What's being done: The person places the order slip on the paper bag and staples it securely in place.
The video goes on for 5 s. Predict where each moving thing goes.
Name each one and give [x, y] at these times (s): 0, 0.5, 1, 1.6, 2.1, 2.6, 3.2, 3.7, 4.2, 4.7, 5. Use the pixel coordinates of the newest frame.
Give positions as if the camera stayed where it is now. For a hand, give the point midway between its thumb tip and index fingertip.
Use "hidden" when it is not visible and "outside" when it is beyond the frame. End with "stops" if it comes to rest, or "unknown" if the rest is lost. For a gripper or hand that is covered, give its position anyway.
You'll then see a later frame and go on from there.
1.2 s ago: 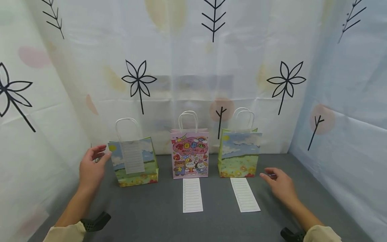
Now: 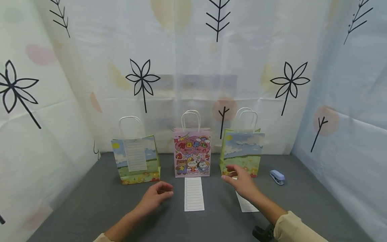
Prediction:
white order slip: [194, 194] [194, 194] [194, 194] [193, 194] [192, 194] [191, 194] [190, 165] [191, 148] [189, 150] stops
left hand: [171, 191] [186, 189] [189, 184] [187, 186] [187, 185] [187, 180] [184, 157] [185, 140] [184, 138] stops
right hand: [223, 172] [213, 155] [207, 142] [205, 131] [204, 129] [200, 134] [200, 137] stops

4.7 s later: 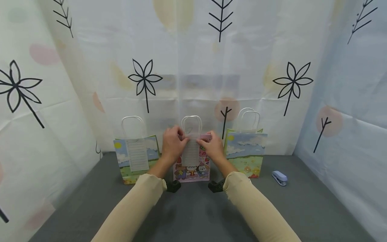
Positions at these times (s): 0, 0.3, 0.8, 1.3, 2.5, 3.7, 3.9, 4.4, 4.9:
right hand: [200, 139] [200, 139] [200, 139] [199, 139] [224, 153] [279, 174] [281, 175] [283, 181] [279, 177]

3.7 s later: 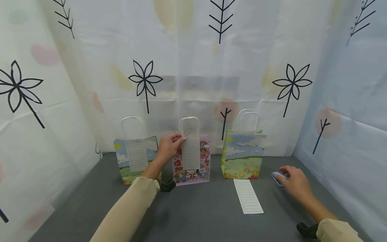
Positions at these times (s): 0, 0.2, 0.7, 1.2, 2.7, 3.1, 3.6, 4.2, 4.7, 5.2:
small blue stapler: [279, 179] [279, 179] [279, 178] [275, 178] [265, 181] [255, 177] [245, 172] [227, 158] [212, 145] [202, 136]
right hand: [278, 174] [281, 175] [283, 182] [279, 178] [265, 186] [253, 183] [243, 176] [225, 161] [208, 148] [198, 140]

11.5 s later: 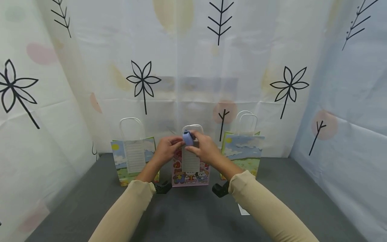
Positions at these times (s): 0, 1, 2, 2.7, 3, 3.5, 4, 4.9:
small blue stapler: [189, 138] [204, 152] [258, 178] [274, 181] [277, 181] stops
left hand: [184, 143] [183, 142] [182, 140] [182, 140] [182, 140] [183, 140] [182, 140] [178, 135]
right hand: [185, 140] [202, 154] [256, 181] [275, 184] [278, 184] [280, 184] [282, 183] [280, 177]

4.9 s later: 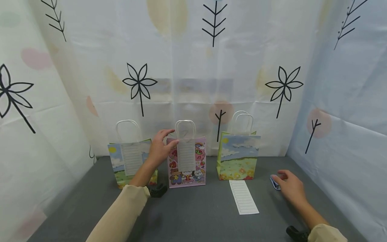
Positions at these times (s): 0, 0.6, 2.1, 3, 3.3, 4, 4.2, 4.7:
left hand: [175, 136] [174, 139] [221, 186] [233, 192] [235, 194] [231, 189] [232, 191] [230, 196]
right hand: [276, 175] [269, 164] [256, 138] [251, 133] [250, 133] [250, 138] stops

